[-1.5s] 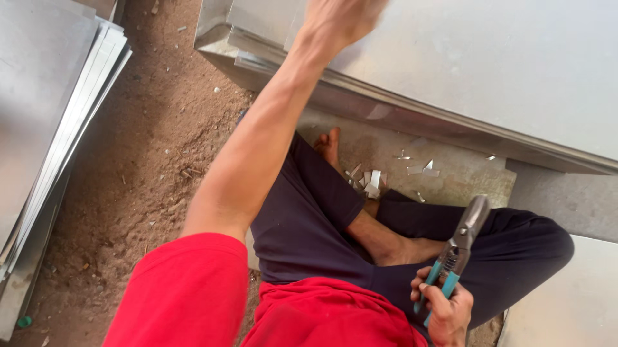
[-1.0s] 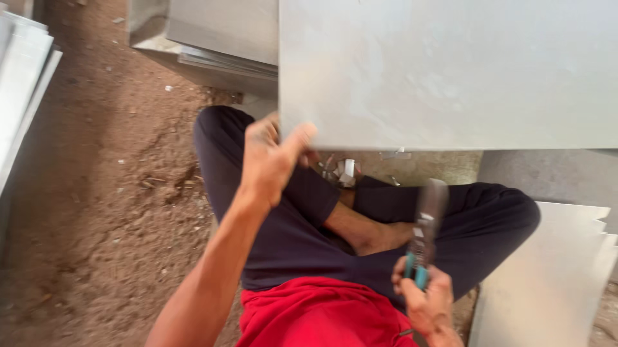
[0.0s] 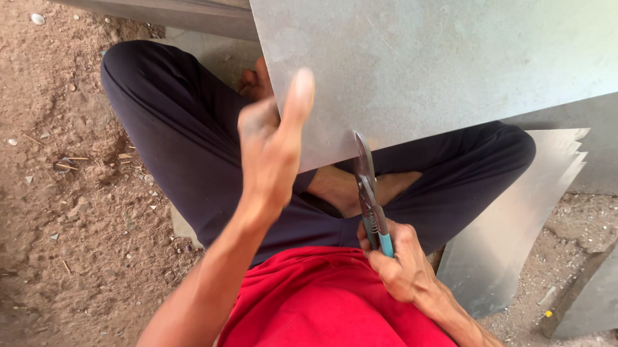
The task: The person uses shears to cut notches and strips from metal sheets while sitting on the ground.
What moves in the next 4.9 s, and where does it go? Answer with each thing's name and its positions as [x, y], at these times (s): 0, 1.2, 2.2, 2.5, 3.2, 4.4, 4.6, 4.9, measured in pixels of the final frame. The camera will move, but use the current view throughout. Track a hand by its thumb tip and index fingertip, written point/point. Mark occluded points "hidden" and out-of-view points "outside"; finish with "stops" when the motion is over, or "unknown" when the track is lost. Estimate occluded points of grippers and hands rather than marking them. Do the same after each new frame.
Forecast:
teal-handled metal shears: [369, 198] [432, 226] [442, 201] [439, 202] [424, 178] [371, 156] [378, 174] [362, 183]
silver metal sheet: [415, 63] [376, 93] [346, 79] [364, 76] [291, 34] [286, 25] [300, 17] [316, 23]
small metal strip: hidden hidden [471, 164] [471, 164] [314, 125] hidden hidden hidden
left hand: [306, 91]/[307, 132] [441, 175]/[441, 169] [425, 187]/[424, 182] [441, 181]/[438, 181] [346, 166]/[343, 142] [271, 172]/[236, 116] [285, 163]/[255, 111] [311, 151]/[290, 103]
right hand: [376, 254]/[366, 242] [423, 284]/[407, 235] [426, 251]/[413, 234] [420, 238]/[412, 230] [417, 233]/[407, 227] [412, 203]/[408, 192] [408, 235]/[374, 198] [377, 257]/[351, 187]

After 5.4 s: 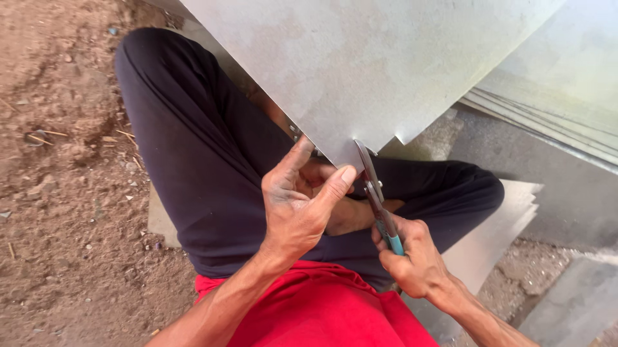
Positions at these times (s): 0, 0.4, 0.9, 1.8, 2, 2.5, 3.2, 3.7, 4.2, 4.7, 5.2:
teal-handled metal shears: [377, 200] [379, 211] [435, 245] [417, 243] [421, 251] [422, 249] [385, 244] [381, 223] [395, 268] stops
silver metal sheet: [367, 53] [337, 45] [318, 25] [347, 79] [356, 87] [353, 98] [451, 128] [482, 115] [468, 103] [415, 211] [476, 258]
left hand: [350, 173]/[331, 131] [351, 166]/[348, 131] [360, 171]/[364, 157] [466, 217]/[463, 212] [464, 217]/[457, 211] [460, 215]/[454, 208] [385, 198]/[388, 184] [383, 196]/[359, 175] [475, 219]/[463, 213] [442, 239]/[432, 239] [525, 277]/[524, 275]
right hand: [385, 251]/[380, 242] [397, 270]/[386, 257] [426, 285]/[423, 269] [423, 294]/[413, 280] [422, 301]/[413, 282] [428, 301]/[420, 275] [414, 310]/[391, 272] [411, 276]/[405, 270] [490, 272]/[478, 256] outside [427, 334]/[437, 335]

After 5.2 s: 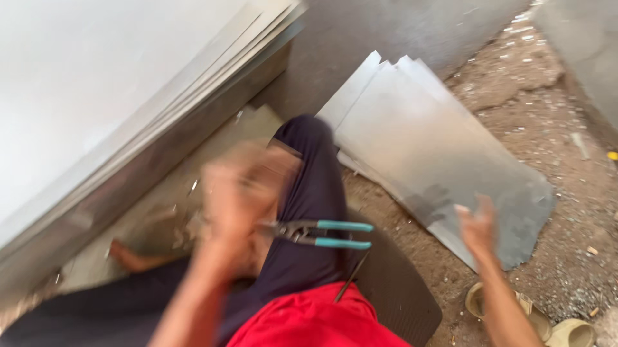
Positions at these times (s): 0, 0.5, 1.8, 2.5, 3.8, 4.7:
teal-handled metal shears: [311, 232] [298, 200] [173, 252] [336, 183] [290, 194] [294, 178]
silver metal sheet: [97, 77] outside outside [108, 142] [137, 131] [111, 171]
left hand: [276, 164]/[279, 161] [66, 204]/[24, 204] outside [121, 209]/[138, 216] [116, 187]/[141, 197] [217, 151]/[228, 144]
right hand: [459, 213]/[478, 200] [339, 229]/[343, 196] [198, 241]/[205, 235] [364, 219]/[362, 211] [314, 231]/[310, 224] [297, 235]/[294, 230]

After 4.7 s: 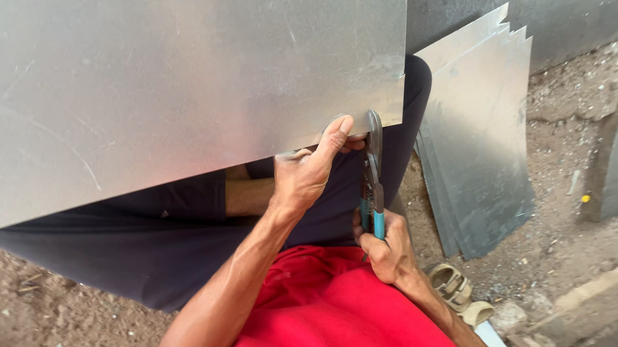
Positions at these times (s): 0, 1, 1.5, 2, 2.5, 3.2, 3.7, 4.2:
teal-handled metal shears: [373, 175] [285, 212] [279, 209] [327, 210] [351, 185] [360, 175] [379, 179] [346, 175]
silver metal sheet: [193, 82] [143, 104] [138, 107] [124, 98] [146, 53] [177, 55] [105, 45] [75, 41]
left hand: [345, 126]/[350, 120] [185, 214]/[163, 172] [185, 218]/[179, 183] [169, 213]/[160, 183] [324, 128]/[328, 122] [341, 135]/[345, 128] [335, 126]/[319, 116] [131, 137]/[169, 124]
right hand: [366, 240]/[356, 229] [320, 271]/[298, 228] [316, 261]/[307, 242] [348, 244]/[344, 239] [340, 250]/[325, 210] [342, 237]/[336, 217] [380, 223]/[380, 212] [357, 218]/[357, 207]

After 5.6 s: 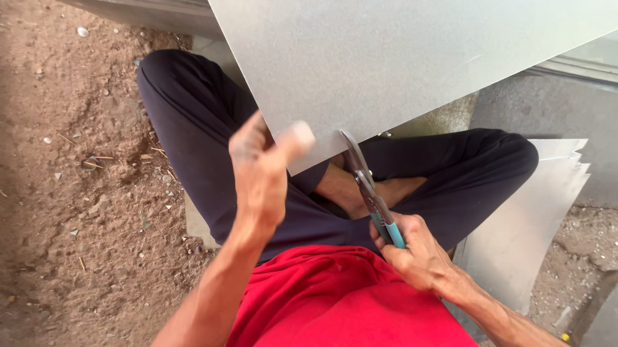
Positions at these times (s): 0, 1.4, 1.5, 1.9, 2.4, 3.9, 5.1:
teal-handled metal shears: [372, 195] [452, 226] [460, 224] [461, 222] [467, 204] [349, 175] [369, 181]
silver metal sheet: [386, 58] [395, 96] [394, 94] [399, 89] [381, 68] [333, 27] [341, 42]
left hand: [302, 120]/[300, 120] [465, 182]/[458, 176] [465, 182]/[459, 176] [469, 186]/[462, 183] [434, 174]/[425, 167] [274, 160]/[249, 119] [325, 138]/[308, 96]
right hand: [388, 247]/[382, 242] [437, 272]/[427, 257] [444, 272]/[432, 252] [446, 259]/[435, 240] [473, 247]/[476, 235] [386, 236]/[346, 179] [383, 249]/[359, 191]

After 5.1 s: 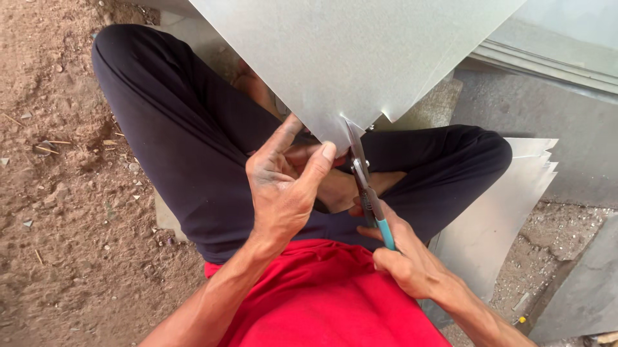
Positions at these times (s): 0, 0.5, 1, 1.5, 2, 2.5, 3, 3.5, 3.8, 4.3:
teal-handled metal shears: [367, 188] [367, 186] [410, 231] [463, 239] [462, 230] [462, 236] [443, 238] [390, 206] [396, 213] [444, 257]
silver metal sheet: [352, 48] [354, 43] [357, 35] [430, 75] [445, 95] [438, 100] [467, 112] [500, 114] [517, 113] [528, 128]
left hand: [331, 147]/[313, 102] [328, 155]/[317, 116] [336, 144]/[337, 107] [427, 164]/[428, 165] [480, 187]/[484, 188] [484, 188]/[480, 180] [367, 150]/[359, 141] [364, 164]/[340, 148] [375, 165]/[353, 151] [460, 183]/[448, 187]
right hand: [381, 258]/[356, 198] [377, 243]/[371, 230] [399, 273]/[392, 263] [432, 283]/[421, 255] [437, 279]/[423, 253] [434, 280]/[423, 254] [421, 288]/[408, 261] [405, 271]/[382, 239] [417, 260]/[416, 257] [520, 238]/[500, 222]

